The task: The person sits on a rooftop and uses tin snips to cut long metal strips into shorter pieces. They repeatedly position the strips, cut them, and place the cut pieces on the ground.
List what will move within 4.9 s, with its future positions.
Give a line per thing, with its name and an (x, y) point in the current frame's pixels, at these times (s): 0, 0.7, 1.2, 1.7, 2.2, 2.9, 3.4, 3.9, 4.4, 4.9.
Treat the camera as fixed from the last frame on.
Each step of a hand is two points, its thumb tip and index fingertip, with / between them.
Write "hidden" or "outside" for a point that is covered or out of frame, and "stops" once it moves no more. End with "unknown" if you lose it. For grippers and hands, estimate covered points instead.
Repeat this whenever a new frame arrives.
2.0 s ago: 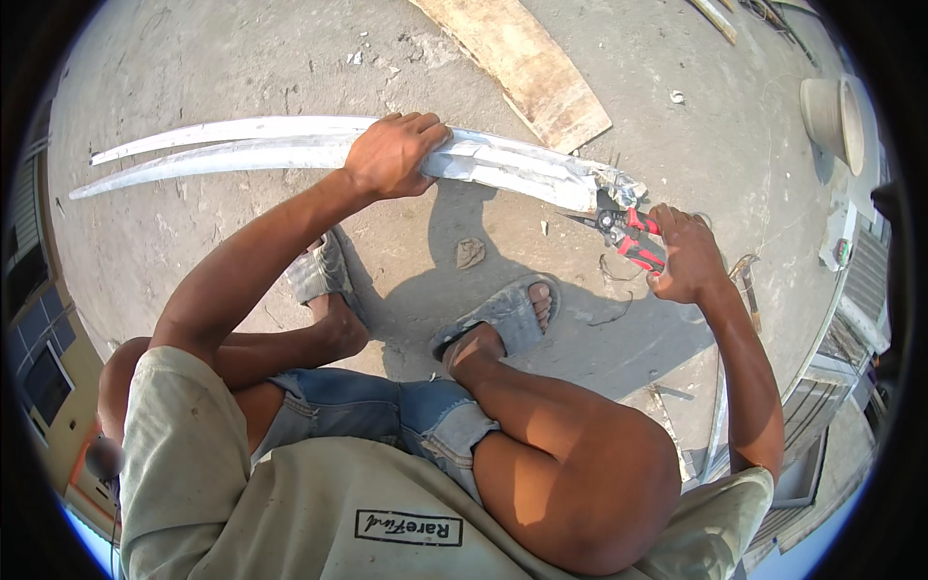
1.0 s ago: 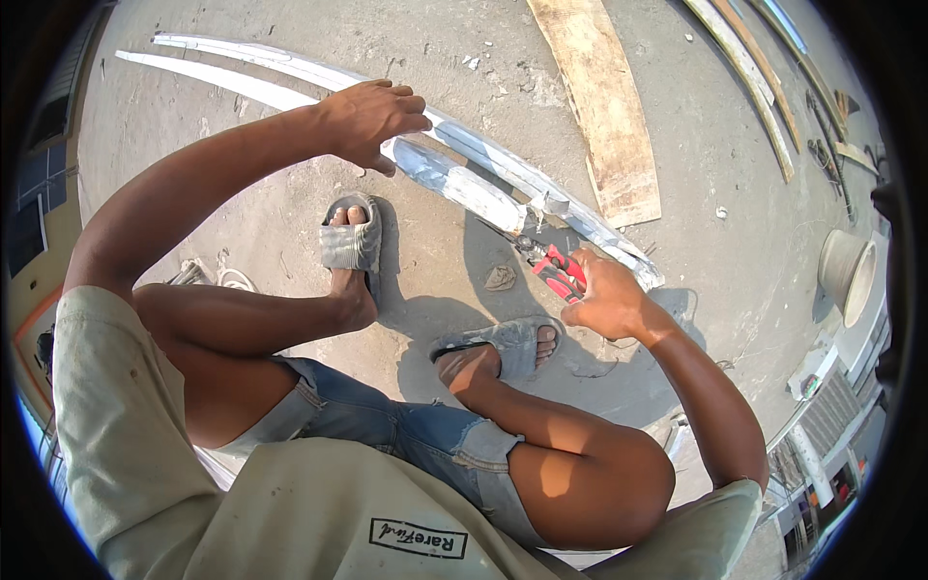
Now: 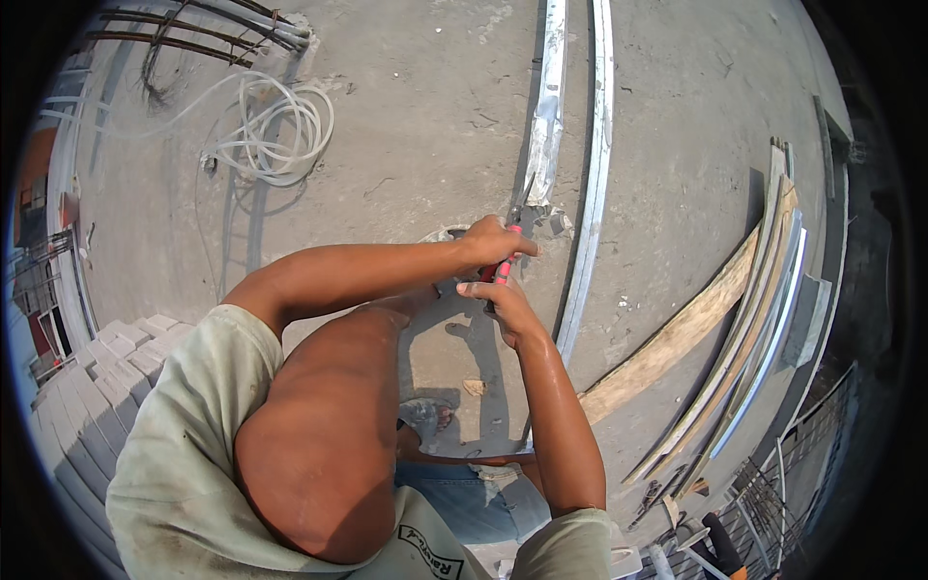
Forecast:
red-handled tin snips: (508, 254) (513, 217) (518, 259) (525, 278) (531, 321) (503, 386) (429, 368) (454, 354) (464, 340) (449, 333)
long metal strip with crumpled end: (550, 94) (550, 94) (550, 94) (537, 101) (531, 84) (527, 67) (492, 137) (464, 148) (475, 153) (460, 158)
left hand: (534, 252)/(513, 256) (537, 237)/(520, 238) (502, 208)/(500, 209) (535, 132)/(509, 110) (528, 111)/(520, 106) (490, 114)/(539, 122) (485, 110)/(498, 146) (445, 100)/(479, 138) (460, 102)/(484, 138) (440, 117)/(479, 153)
right hand: (462, 293)/(472, 269) (488, 255)/(495, 240) (491, 308)/(490, 288) (492, 330)/(489, 310) (489, 386)/(497, 331) (436, 448)/(451, 372) (381, 434)/(397, 395) (408, 430)/(425, 387) (422, 411)/(444, 362) (417, 391)/(434, 342)

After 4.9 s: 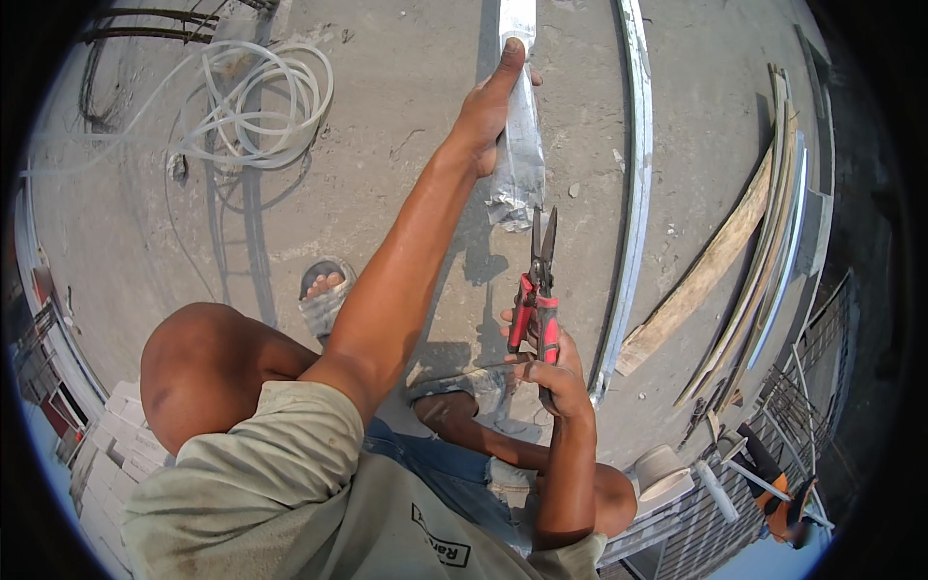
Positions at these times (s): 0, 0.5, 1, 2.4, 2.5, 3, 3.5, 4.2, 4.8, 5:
red-handled tin snips: (538, 294) (531, 289) (537, 289) (523, 299) (524, 289) (532, 316) (532, 310) (512, 307) (546, 323) (565, 324)
long metal strip with crumpled end: (519, 94) (508, 95) (539, 107) (518, 126) (520, 116) (527, 130) (528, 118) (504, 119) (530, 120) (530, 126)
left hand: (510, 45)/(536, 87) (486, 80)/(531, 115) (524, 87)/(554, 130) (495, 106)/(533, 150) (495, 95)/(539, 142) (487, 107)/(544, 150) (504, 116)/(543, 157) (480, 125)/(517, 163) (522, 149)/(539, 183) (522, 158)/(540, 192)
right hand: (521, 369)/(517, 308) (510, 350)/(525, 304) (514, 334)/(540, 315) (503, 341)/(524, 308) (505, 335)/(532, 300) (510, 338)/(521, 312) (508, 339)/(518, 317) (490, 339)/(496, 307) (528, 356)/(535, 342) (554, 356)/(553, 347)

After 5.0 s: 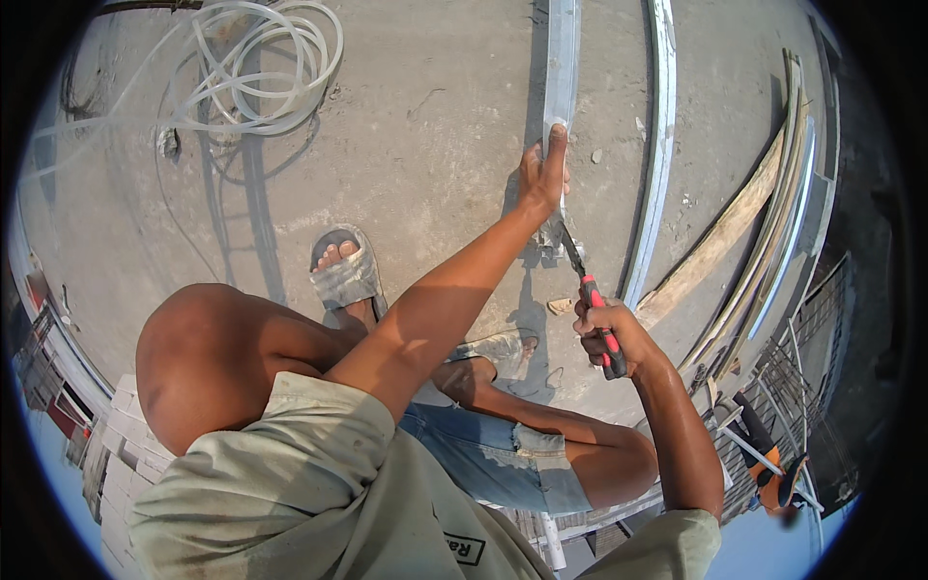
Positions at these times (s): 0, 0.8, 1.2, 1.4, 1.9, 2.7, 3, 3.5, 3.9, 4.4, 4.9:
red-handled tin snips: (590, 291) (569, 285) (574, 282) (565, 289) (551, 309) (552, 305) (557, 316) (685, 324) (551, 339) (540, 346) (611, 297)
long metal strip with crumpled end: (560, 90) (559, 81) (556, 77) (565, 78) (573, 83) (592, 118) (614, 135) (670, 128) (625, 64) (631, 74) (621, 76)
left hand: (551, 123)/(562, 156) (541, 86)/(563, 127) (542, 85)/(562, 127) (547, 76)/(576, 119) (592, 82)/(588, 99) (596, 125)/(598, 150) (629, 162)/(611, 184) (642, 208)/(681, 161) (589, 78)/(631, 83) (614, 111)/(630, 84) (634, 126)/(602, 100)
right hand: (580, 324)/(577, 314) (548, 312)/(554, 298) (560, 315)/(551, 280) (541, 319)/(557, 270) (527, 345)/(538, 292) (536, 324)/(528, 297) (538, 321)/(543, 307) (673, 332)/(672, 309) (546, 347)/(542, 320) (530, 365)/(523, 329) (603, 312)/(589, 295)

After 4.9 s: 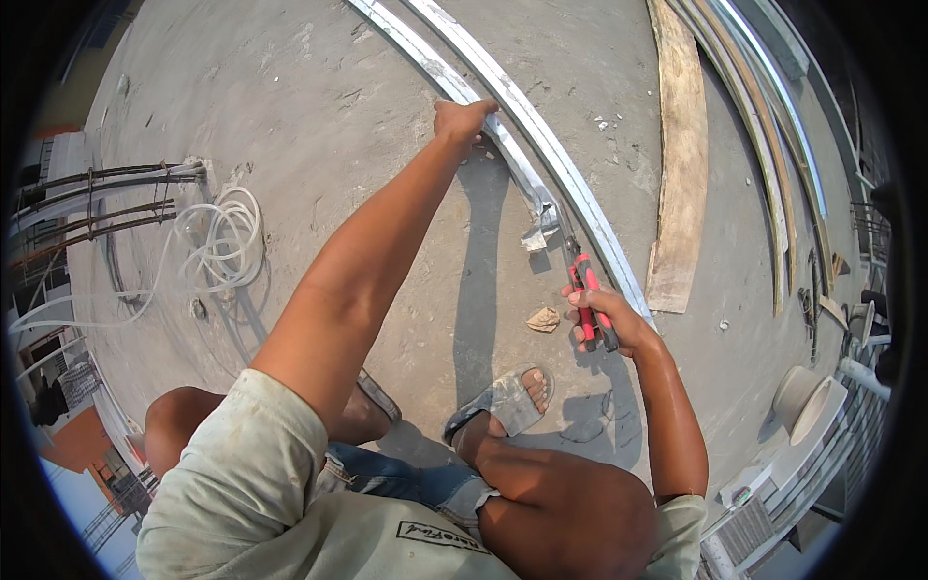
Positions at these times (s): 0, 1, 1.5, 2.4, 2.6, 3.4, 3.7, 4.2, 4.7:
red-handled tin snips: (583, 278) (509, 338) (511, 328) (557, 358) (545, 339) (444, 329) (394, 279) (385, 289) (396, 281)
long metal strip with crumpled end: (451, 83) (412, 102) (433, 104) (421, 147) (393, 170) (332, 198) (295, 172) (292, 184) (299, 178)
left hand: (495, 109)/(466, 113) (426, 91)/(429, 103) (454, 87)/(446, 93) (429, 111)/(410, 118) (381, 119)/(392, 124) (289, 207)/(301, 209) (369, 273)/(397, 274) (380, 268)/(401, 267) (395, 265)/(406, 265)
right hand: (573, 299)/(566, 293) (494, 378)/(517, 328) (488, 356)/(490, 324) (566, 403)/(544, 375) (568, 381)/(542, 365) (461, 361)/(455, 343) (396, 308)/(400, 294) (410, 329)/(416, 308) (438, 316)/(418, 297)

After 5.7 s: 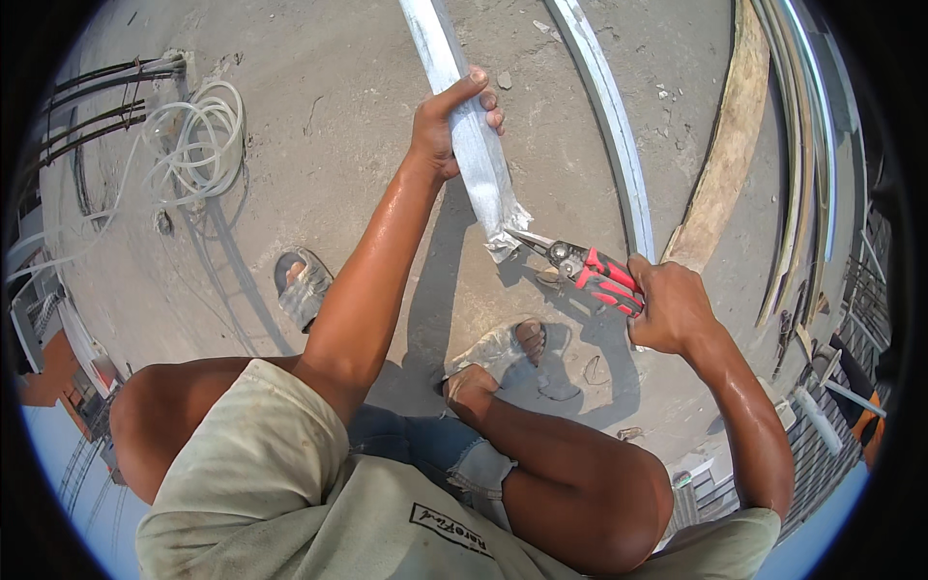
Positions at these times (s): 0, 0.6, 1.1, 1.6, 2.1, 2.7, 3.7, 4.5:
red-handled tin snips: (587, 270) (572, 319) (585, 335) (571, 287) (588, 272) (583, 298) (556, 287) (560, 265)
long metal strip with crumpled end: (452, 80) (420, 94) (422, 97) (400, 125) (409, 111) (400, 106) (412, 96) (431, 93)
left hand: (477, 73)/(485, 76) (407, 75)/(457, 68) (404, 62)/(462, 55) (384, 98)/(449, 85) (415, 106)/(468, 91) (401, 111)/(461, 91) (448, 107)/(461, 107) (470, 91)/(474, 98)
right hand: (647, 315)/(647, 288) (595, 384)/(571, 333) (609, 398)/(578, 346) (646, 340)/(608, 301) (686, 310)/(659, 265) (670, 348)/(633, 277) (621, 331)/(622, 294) (641, 320)/(623, 261)

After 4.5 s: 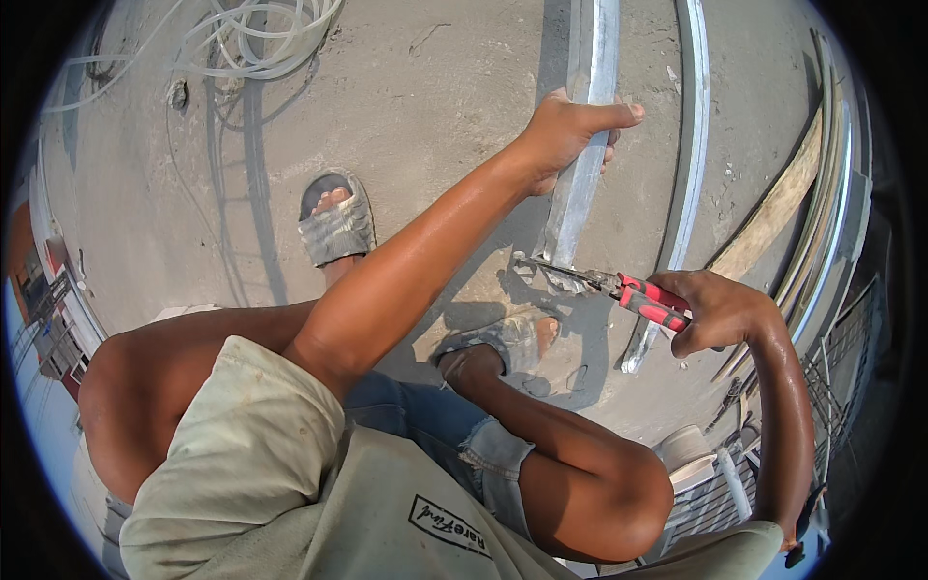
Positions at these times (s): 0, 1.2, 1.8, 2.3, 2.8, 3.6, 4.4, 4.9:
red-handled tin snips: (624, 290) (642, 305) (575, 281) (585, 279) (629, 355) (616, 322) (619, 320) (590, 316)
long metal strip with crumpled end: (592, 94) (626, 115) (557, 95) (570, 101) (646, 134) (683, 133) (693, 127) (698, 111)
left hand: (638, 119)/(622, 120) (662, 155)/(632, 144) (590, 130)/(548, 113) (599, 146)/(564, 124) (667, 156)/(637, 130) (706, 142)/(687, 124) (741, 103)/(716, 89) (733, 94)/(716, 97)
right hand: (685, 359)/(669, 304) (675, 367)/(682, 323) (619, 330)/(617, 288) (626, 329)/(629, 281) (610, 395)/(617, 356) (574, 336)/(624, 328) (592, 368)/(592, 307) (555, 356)/(569, 312)

